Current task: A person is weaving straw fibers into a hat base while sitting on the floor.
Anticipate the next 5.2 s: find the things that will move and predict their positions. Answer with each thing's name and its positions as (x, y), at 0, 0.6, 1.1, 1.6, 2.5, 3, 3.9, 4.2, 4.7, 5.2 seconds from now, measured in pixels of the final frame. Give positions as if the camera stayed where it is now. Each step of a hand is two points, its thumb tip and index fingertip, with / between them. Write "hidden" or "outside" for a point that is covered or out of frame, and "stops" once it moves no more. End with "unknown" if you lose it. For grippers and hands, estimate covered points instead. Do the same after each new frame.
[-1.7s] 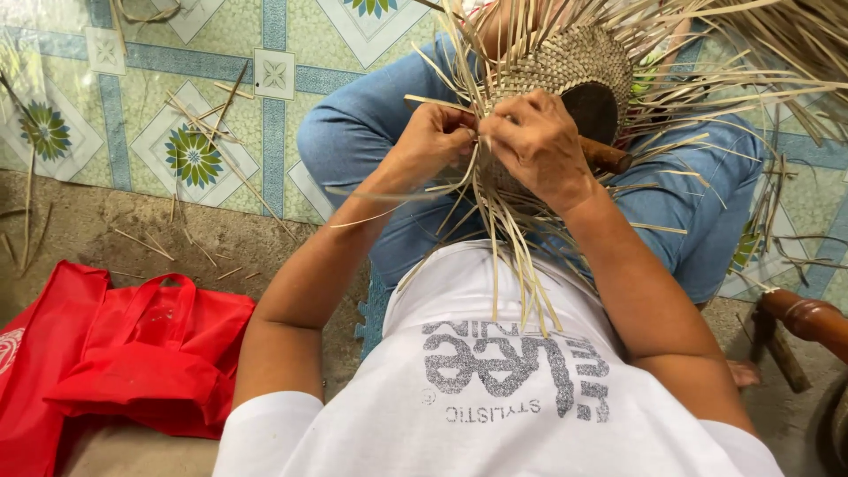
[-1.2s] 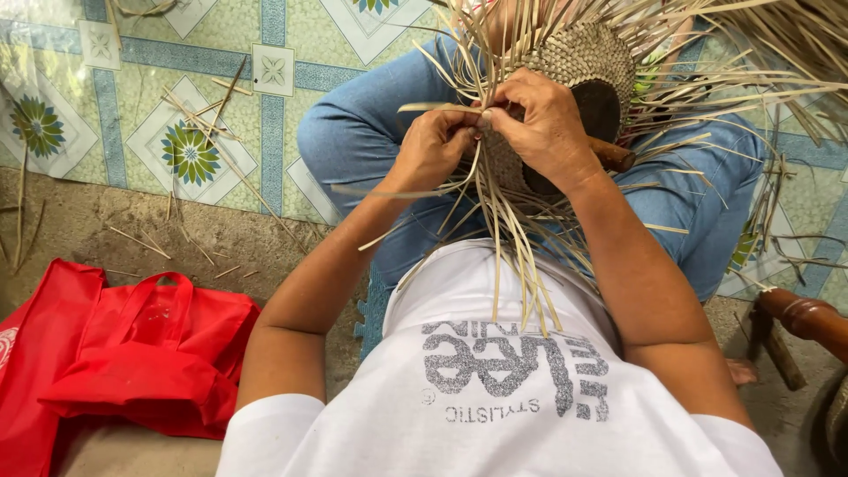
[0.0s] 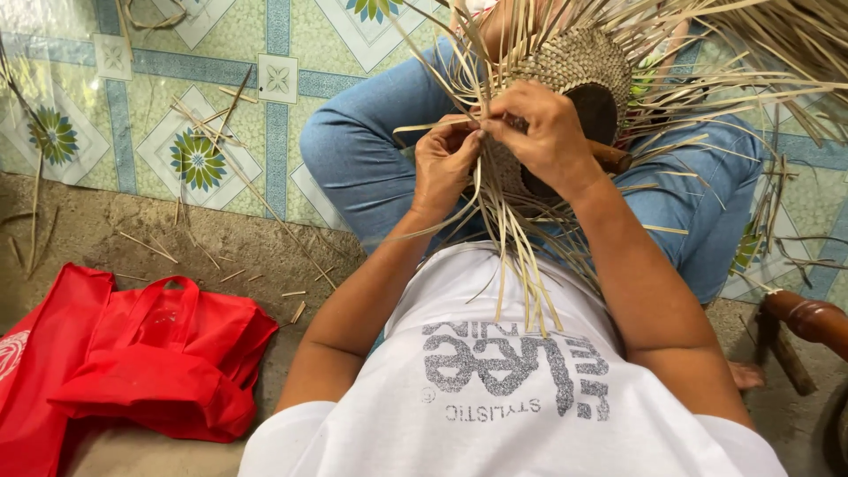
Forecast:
right hand: (484, 123)/(487, 122) (487, 129)/(482, 117) (428, 182)/(422, 185) (495, 124)/(491, 121) (488, 124)/(483, 110) (465, 87)/(468, 97) (469, 128)/(466, 118) (502, 94)/(490, 88) (369, 208)/(358, 176) (477, 91)/(486, 81)

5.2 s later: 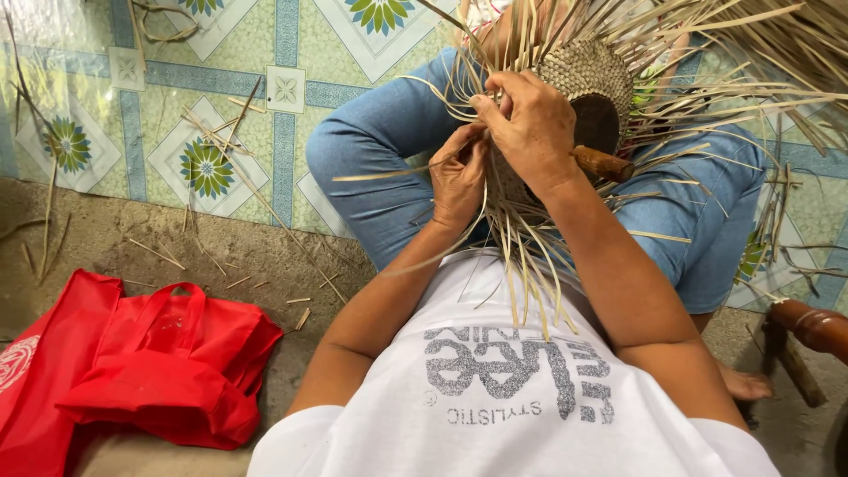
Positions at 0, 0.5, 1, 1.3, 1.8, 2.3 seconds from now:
woven straw hat on a wooden mold with handle: (562, 114) (557, 119) (570, 135) (568, 141) (574, 136) (588, 125)
left hand: (485, 145)/(491, 129) (467, 122)/(484, 136) (505, 127)/(502, 145) (532, 172)/(518, 156) (545, 187)/(526, 152) (545, 171)/(530, 153)
right hand: (478, 100)/(487, 89) (478, 112)/(481, 112) (509, 223)/(500, 218) (513, 302)/(504, 278) (592, 144)/(613, 151) (589, 147)/(607, 141)

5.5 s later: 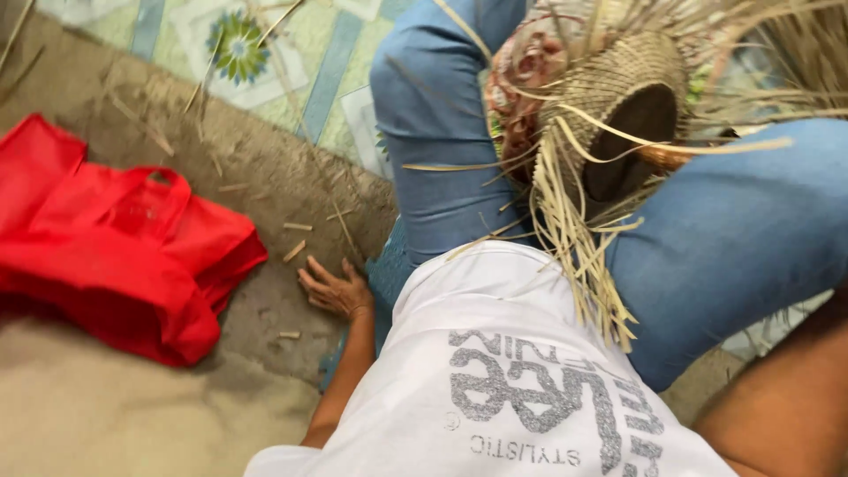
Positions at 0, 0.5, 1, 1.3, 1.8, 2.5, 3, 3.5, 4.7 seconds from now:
woven straw hat on a wooden mold with handle: (616, 119) (616, 119) (616, 119) (616, 119) (655, 79) (632, 98) (632, 105) (616, 102) (590, 123)
red and white patterned cloth bundle: (533, 73) (533, 73) (533, 73) (533, 73) (564, 34) (526, 45) (525, 56) (516, 73) (524, 52)
left hand: (344, 256)/(310, 255) (353, 249)/(313, 247) (340, 237)/(306, 237) (436, 67)/(438, 51) (552, 89)/(517, 92) (534, 145)/(518, 155) (540, 134)/(519, 135) (531, 124)/(503, 141) (500, 117)/(504, 122)

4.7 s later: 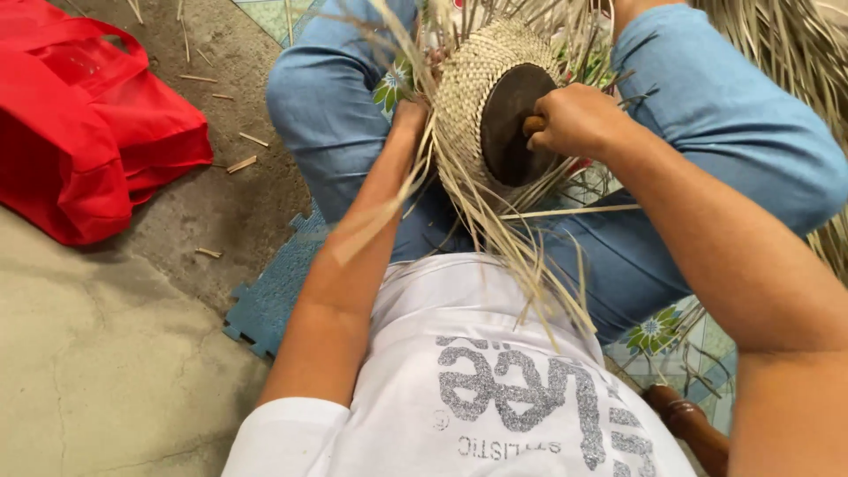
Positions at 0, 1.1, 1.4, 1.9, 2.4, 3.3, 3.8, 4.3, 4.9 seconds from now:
woven straw hat on a wooden mold with handle: (500, 109) (524, 86) (505, 95) (524, 93) (525, 96) (529, 93) (523, 104) (515, 117) (527, 101)
red and white patterned cloth bundle: (457, 33) (437, 18) (425, 52) (436, 49) hidden hidden hidden hidden hidden
left hand: (430, 98)/(435, 104) (423, 110)/(415, 114) (418, 112)/(418, 118) (420, 97)/(418, 92) (449, 166)/(461, 154) (473, 164)/(474, 162) (464, 160)/(464, 159) (463, 165)/(463, 163) (293, 265)/(286, 250)
right hand: (537, 142)/(549, 129) (557, 120)/(570, 105) (543, 122)/(554, 109) (557, 126)/(575, 114) (565, 128)/(578, 106) (570, 118)/(581, 105) (564, 131)/(570, 104) (559, 139)/(566, 120) (566, 122)/(580, 106)

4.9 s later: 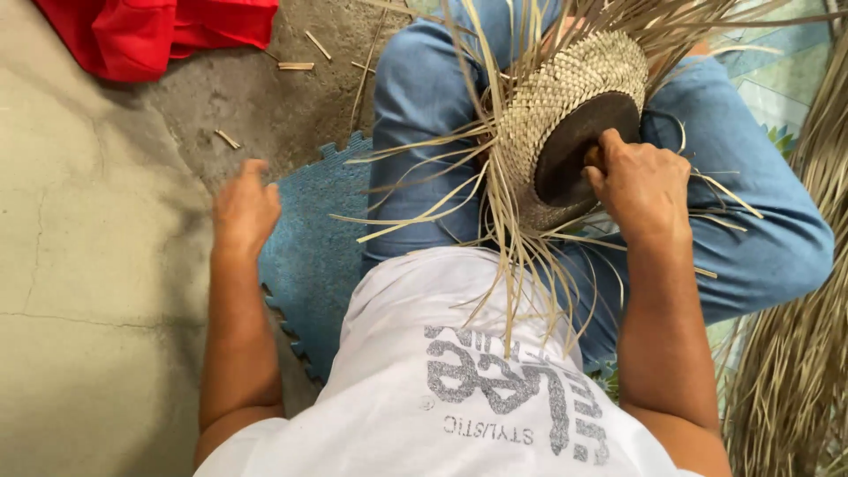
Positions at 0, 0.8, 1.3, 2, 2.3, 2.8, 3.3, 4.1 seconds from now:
woven straw hat on a wooden mold with handle: (570, 130) (571, 114) (574, 106) (579, 100) (572, 95) (584, 99) (610, 74) (579, 83)
left hand: (276, 179)/(275, 161) (493, 132)/(496, 130) (495, 120)/(495, 126) (475, 135)/(479, 137) (369, 156)/(374, 159) (468, 102)/(467, 86) (515, 87)/(490, 109) (460, 161)/(461, 152)
right hand: (596, 167)/(615, 158) (597, 163)/(611, 142) (595, 153)/(610, 136) (591, 135)/(617, 126) (597, 123)/(618, 109) (677, 121)/(678, 114) (623, 122)/(624, 109) (575, 224)/(544, 221)

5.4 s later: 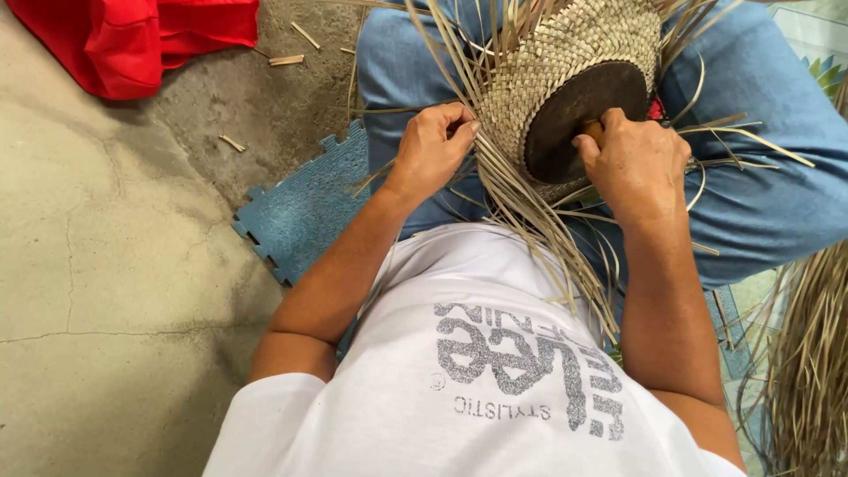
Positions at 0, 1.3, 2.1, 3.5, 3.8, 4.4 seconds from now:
woven straw hat on a wooden mold with handle: (567, 95) (561, 86) (558, 82) (551, 91) stops
right hand: (586, 143)/(612, 132) (585, 115)/(613, 110) (509, 138)/(520, 134) (531, 166)/(522, 161) (501, 156)/(505, 158) (506, 122)/(491, 134)

